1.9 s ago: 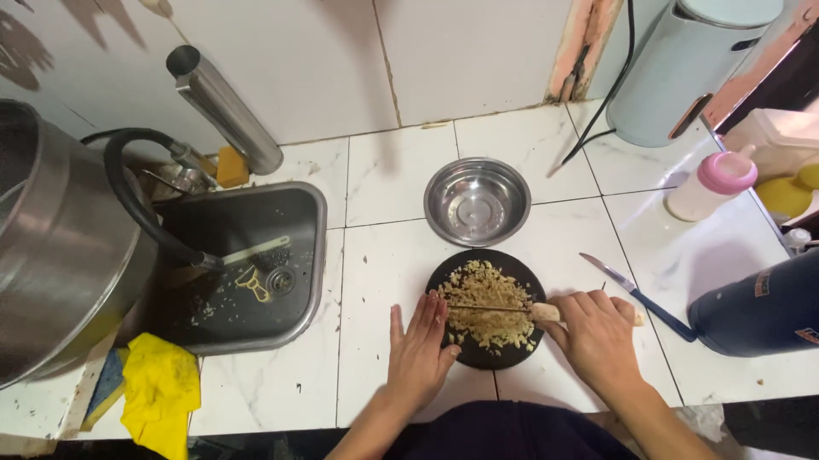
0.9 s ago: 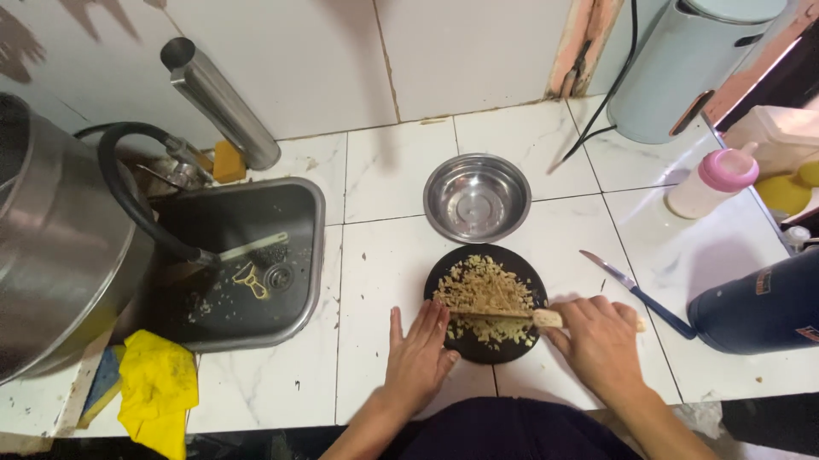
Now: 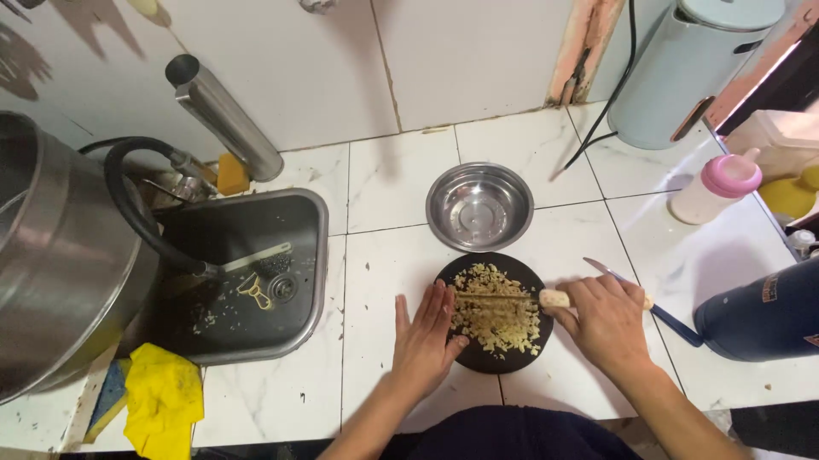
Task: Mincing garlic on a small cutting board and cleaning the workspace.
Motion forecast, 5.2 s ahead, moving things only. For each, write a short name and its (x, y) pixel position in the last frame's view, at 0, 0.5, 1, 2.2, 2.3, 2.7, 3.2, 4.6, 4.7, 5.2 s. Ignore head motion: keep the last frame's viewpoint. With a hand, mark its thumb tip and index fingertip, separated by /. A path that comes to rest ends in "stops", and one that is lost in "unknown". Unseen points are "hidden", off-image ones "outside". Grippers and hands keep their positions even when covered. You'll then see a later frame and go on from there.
large knife with pale wooden handle: (539, 298) (535, 287) (538, 287) (541, 276) (552, 285) (551, 290) (544, 290) (542, 318) (544, 309) (537, 315)
left hand: (468, 338)/(449, 292) (464, 315)/(452, 274) (461, 318)/(449, 277) (436, 317)/(423, 282) (461, 303)/(443, 259) (481, 298)/(460, 255) (476, 311)/(465, 271) (474, 338)/(454, 293) stops
right hand: (544, 311)/(556, 292) (543, 296)/(554, 276) (542, 297)/(554, 275) (549, 293)/(563, 277) (560, 298)/(574, 282) (558, 298)/(571, 284) (550, 302)/(565, 288) (548, 324)/(560, 303) (548, 326)/(561, 303) (545, 319)/(560, 305)

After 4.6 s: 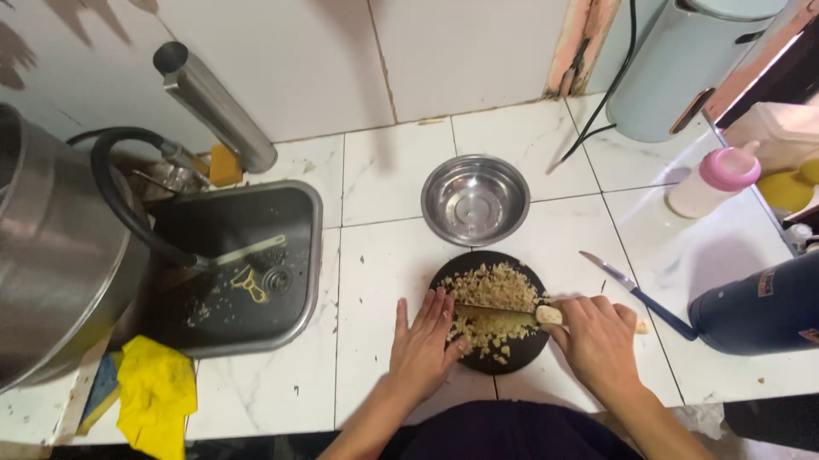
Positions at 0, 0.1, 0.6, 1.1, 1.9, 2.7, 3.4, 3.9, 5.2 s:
large knife with pale wooden handle: (536, 314) (538, 305) (531, 311) (528, 298) (525, 273) (536, 326) (526, 297) (528, 301) (532, 286)
left hand: (469, 334)/(449, 290) (468, 335)/(448, 290) (465, 337)/(445, 293) (464, 335)/(444, 293) (470, 335)/(446, 293) (459, 360)/(449, 318) (458, 329)/(447, 292) (457, 328)/(447, 293) (454, 317)/(446, 281)
right hand: (542, 320)/(555, 299) (542, 322)/(555, 299) (539, 315)/(554, 301) (538, 301)/(549, 282) (532, 283)/(539, 261) (546, 338)/(553, 318) (537, 308)/(548, 289) (533, 311)/(548, 294) (535, 299)/(547, 278)

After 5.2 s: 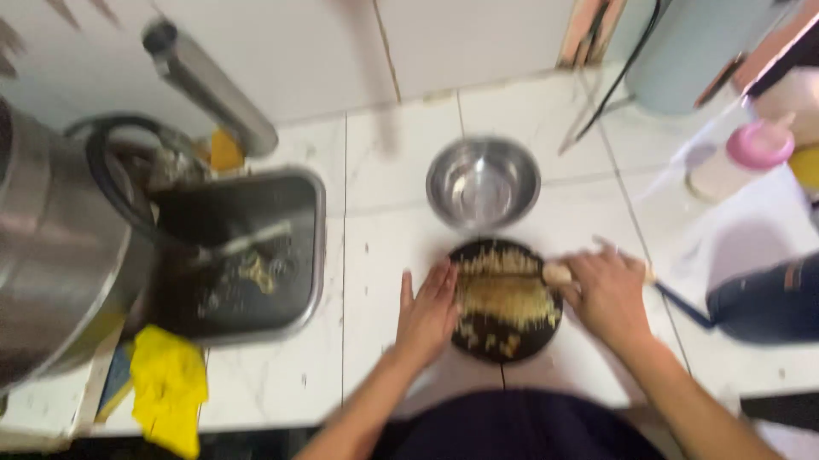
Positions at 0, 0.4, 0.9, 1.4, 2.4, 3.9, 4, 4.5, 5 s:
large knife with pale wooden handle: (543, 273) (541, 266) (545, 267) (549, 281) (546, 297) (562, 283) (577, 279) (577, 279) (571, 281)
left hand: (461, 305)/(454, 268) (456, 288)/(454, 256) (453, 302)/(453, 269) (452, 312)/(458, 277) (451, 325)/(455, 289) (428, 308)/(420, 272) (439, 296)/(427, 260) (460, 294)/(458, 252) (435, 265)/(433, 235)
right hand: (546, 287)/(558, 265) (548, 275)/(559, 254) (553, 286)/(562, 263) (560, 295)/(568, 274) (548, 312)/(562, 292) (583, 301)/(601, 287) (594, 294)/(615, 281) (599, 297)/(606, 281) (590, 297)/(597, 280)

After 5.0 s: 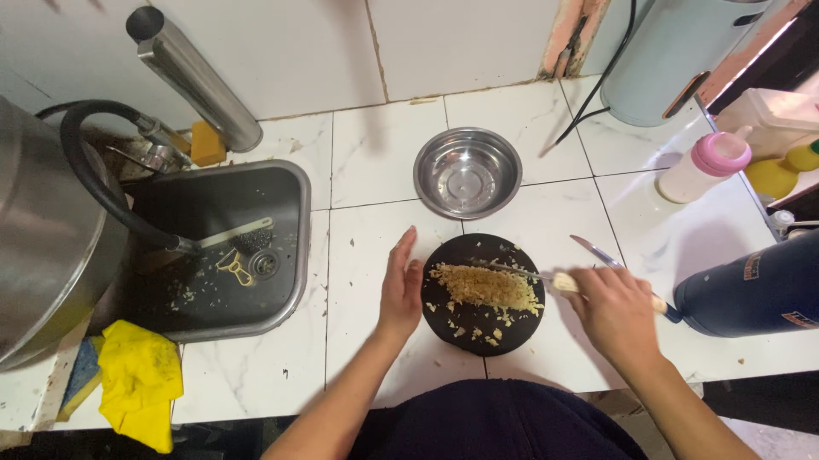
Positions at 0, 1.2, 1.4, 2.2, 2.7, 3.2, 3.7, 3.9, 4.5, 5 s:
large knife with pale wooden handle: (548, 279) (555, 293) (558, 294) (537, 314) (521, 330) (521, 329) (520, 330) (518, 330) (521, 308) (541, 300)
pile of minced garlic: (488, 287) (468, 279) (469, 278) (477, 270) (477, 270) (477, 270) (477, 270) (477, 270) (477, 270) (474, 281)
left hand: (420, 259)/(417, 233) (434, 344)/(405, 300) (417, 331)/(407, 306) (434, 305)/(435, 297) (438, 307)/(438, 307) (441, 307)/(440, 307) (441, 307)/(439, 310) (440, 307)/(439, 309) (442, 308)/(435, 308) (438, 281)/(440, 261)
right hand: (565, 293)/(572, 277) (582, 310)/(591, 301) (583, 309)/(593, 301) (565, 331)/(559, 304) (546, 350)/(540, 317) (543, 349)/(539, 315) (546, 350)/(540, 316) (539, 346)/(533, 315) (546, 328)/(538, 299) (566, 323)/(565, 308)

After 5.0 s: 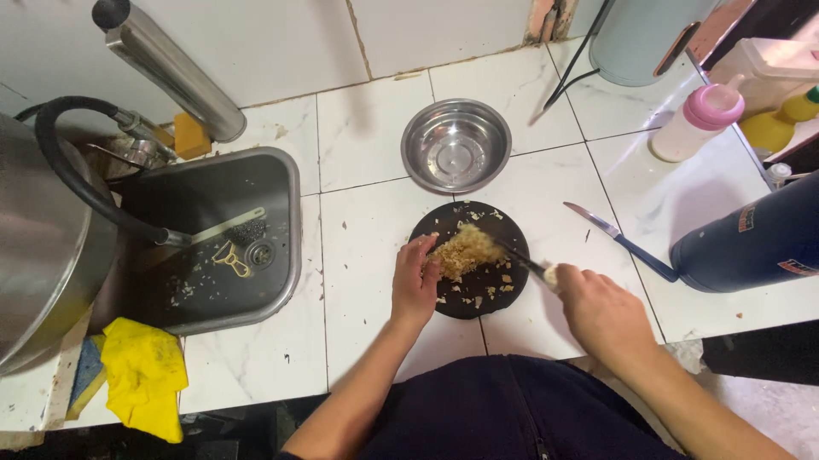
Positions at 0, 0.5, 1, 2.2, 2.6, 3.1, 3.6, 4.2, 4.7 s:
large knife with pale wooden handle: (539, 270) (533, 266) (530, 264) (532, 251) (533, 253) (522, 244) (588, 236) (529, 298) (548, 287)
left hand: (434, 257)/(436, 237) (443, 218)/(437, 189) (462, 295)/(448, 259) (472, 297)/(432, 236) (468, 291)/(432, 233) (524, 238)/(516, 232) (470, 230)/(474, 227) (382, 242)/(440, 229) (400, 257)/(442, 248)
right hand: (565, 291)/(564, 276) (552, 278)/(548, 256) (552, 275)/(547, 258) (540, 263)/(546, 243) (542, 260)/(548, 239) (532, 256)/(537, 236) (617, 250)/(632, 233) (545, 312)/(556, 290) (563, 302)/(579, 280)

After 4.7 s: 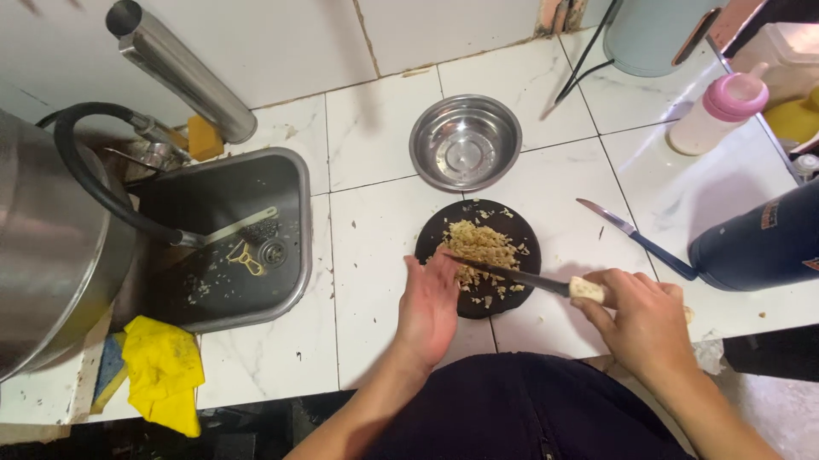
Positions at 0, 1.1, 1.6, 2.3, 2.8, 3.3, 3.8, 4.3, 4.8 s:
large knife with pale wooden handle: (558, 287) (515, 293) (514, 287) (526, 285) (539, 274) (540, 269) (536, 272) (534, 285) (535, 283)
left hand: (408, 260)/(450, 250) (432, 291)/(442, 260) (433, 278)/(448, 253) (441, 285)/(458, 252) (473, 274)/(495, 240) (468, 268)/(485, 242) (468, 270)/(478, 243) (464, 276)/(477, 247) (461, 280)/(475, 246)
right hand: (574, 303)/(589, 281) (551, 329)/(517, 288) (553, 320)/(515, 283) (571, 320)/(534, 285) (601, 344)/(566, 287) (594, 315)/(556, 270) (589, 321)/(549, 272) (584, 327)/(546, 281) (578, 329)/(544, 287)

